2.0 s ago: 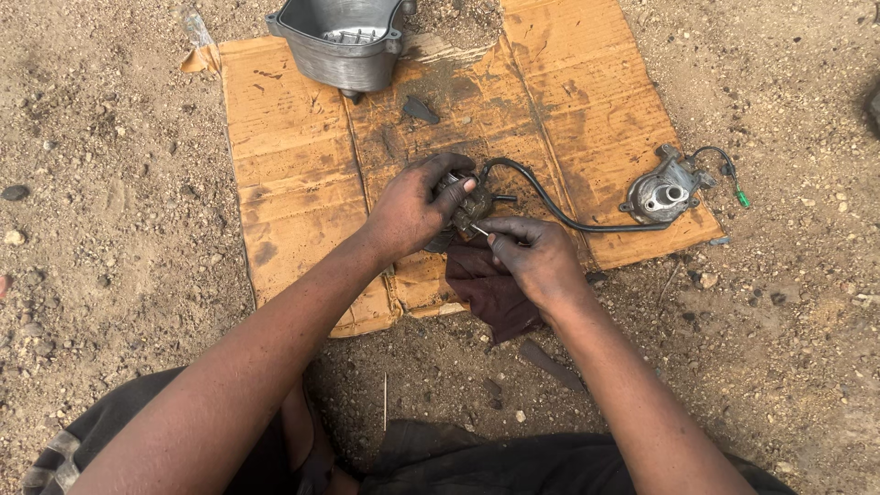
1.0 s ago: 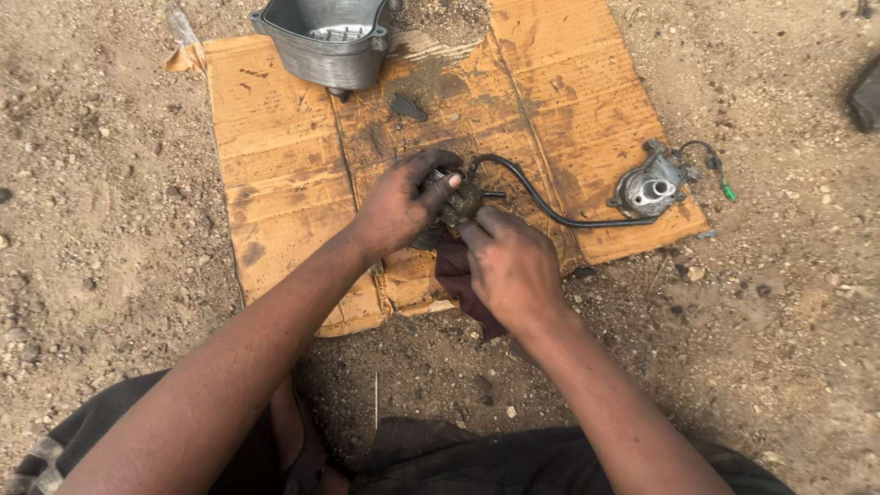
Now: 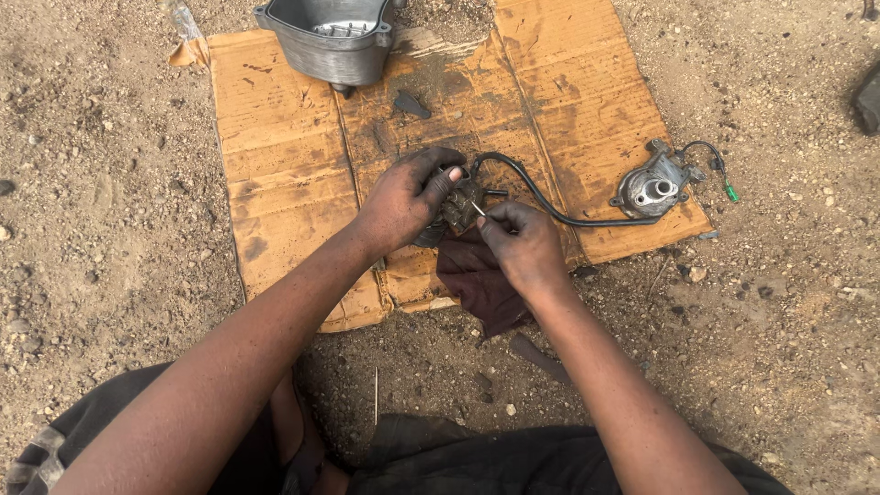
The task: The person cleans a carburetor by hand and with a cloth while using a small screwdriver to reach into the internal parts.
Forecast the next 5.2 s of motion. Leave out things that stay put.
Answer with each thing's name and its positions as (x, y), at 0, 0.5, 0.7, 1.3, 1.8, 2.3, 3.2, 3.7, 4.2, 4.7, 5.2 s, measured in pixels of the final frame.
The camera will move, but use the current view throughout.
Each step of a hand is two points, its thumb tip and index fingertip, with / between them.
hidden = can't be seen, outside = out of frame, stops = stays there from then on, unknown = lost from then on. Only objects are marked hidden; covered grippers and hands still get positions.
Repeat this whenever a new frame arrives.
small green-handled screwdriver: (496, 221) (486, 238) (490, 239) (499, 237) (501, 232) (499, 235) (492, 242) (504, 229) (495, 241) stops

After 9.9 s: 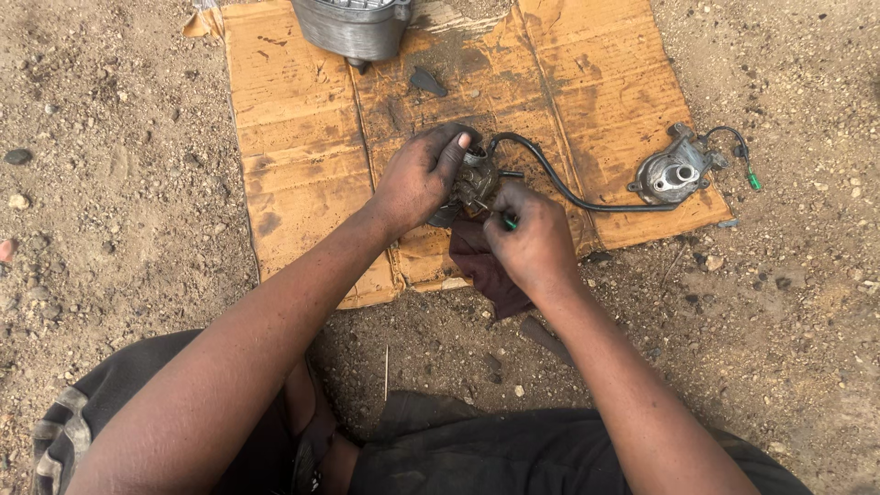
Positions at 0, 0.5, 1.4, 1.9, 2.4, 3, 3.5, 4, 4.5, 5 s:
small green-handled screwdriver: (503, 219) (512, 208) (494, 223) (511, 211) (517, 210) (515, 210) (521, 204) (508, 214) (519, 204) (509, 213)
right hand: (498, 216)/(503, 216) (501, 211)/(504, 213) (488, 221)/(492, 218) (506, 209)/(505, 196) (506, 207)/(505, 202) (507, 212)/(508, 206) (510, 210)/(510, 204) (504, 216)/(504, 215) (510, 209)/(510, 202) (503, 215)/(503, 211)

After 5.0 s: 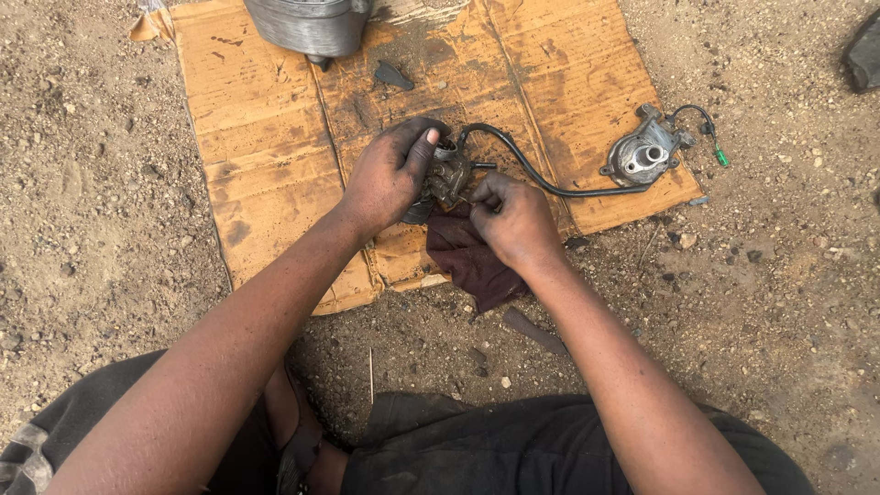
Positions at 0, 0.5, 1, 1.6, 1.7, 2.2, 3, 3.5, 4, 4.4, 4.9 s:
dirty metal carburetor with black hose: (433, 176) (433, 174) (433, 176) (434, 173) (432, 175) (435, 172) (420, 167) (416, 171) (413, 147) (415, 146) (421, 141)
small green-handled screwdriver: (485, 206) (483, 208) (487, 204) (507, 195) (486, 206) (503, 188) (542, 163) (521, 179) (515, 183) (497, 179) (475, 180)
left hand: (434, 130)/(441, 129) (432, 130)/(440, 130) (434, 130)/(440, 128) (432, 129)/(440, 129) (432, 129)/(441, 128) (434, 128)/(441, 126) (414, 101)/(432, 133) (404, 83)/(431, 127) (395, 69)/(407, 110) (394, 70)/(406, 107) (378, 70)/(390, 99)
right hand: (479, 208)/(479, 205) (475, 216)/(476, 210) (477, 209)/(477, 202) (492, 197)/(494, 189) (482, 206)/(484, 199) (494, 191)/(493, 180) (538, 157)/(533, 155) (526, 178)/(516, 172) (514, 185)/(508, 177) (492, 181)/(494, 169) (473, 187)/(472, 171)

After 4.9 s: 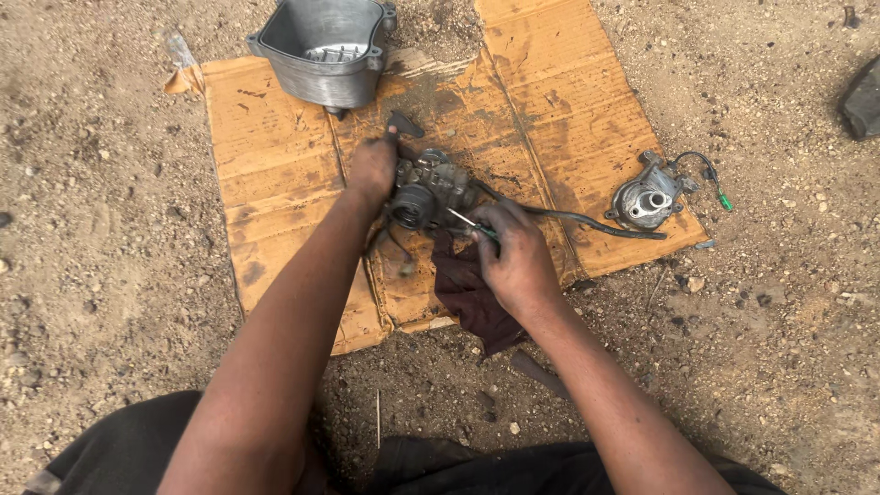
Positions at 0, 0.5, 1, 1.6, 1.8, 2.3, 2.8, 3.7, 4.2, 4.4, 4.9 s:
small green-handled screwdriver: (480, 228) (483, 224) (486, 224) (491, 215) (488, 217) (496, 215) (492, 218) stops
left hand: (391, 126)/(402, 151) (429, 214)/(404, 159) (435, 230)/(405, 167) (433, 236)/(406, 161) stops
right hand: (477, 235)/(477, 220) (482, 228)/(482, 210) (479, 227)/(479, 206) (482, 218)/(485, 206) (481, 220)/(483, 212) (485, 218)/(485, 202) (483, 216)/(485, 196) (481, 217)/(480, 200) stops

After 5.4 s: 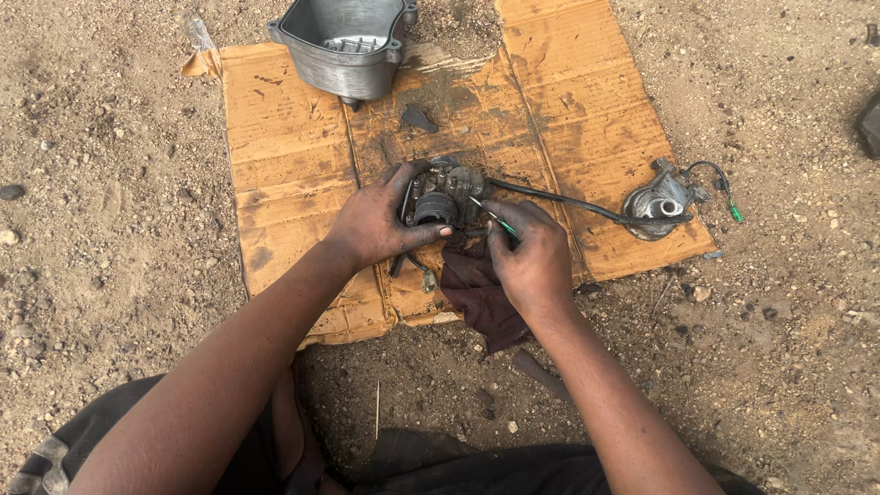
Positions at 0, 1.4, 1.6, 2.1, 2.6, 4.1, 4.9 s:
small green-handled screwdriver: (500, 221) (499, 232) (496, 237) (495, 229) (497, 227) (496, 226) (487, 238)
right hand: (494, 227)/(491, 207) (490, 236)/(484, 215) (490, 236)/(483, 217) (495, 240)/(484, 213) (497, 238)/(484, 211) (495, 237)/(479, 202) (488, 242)/(471, 211)

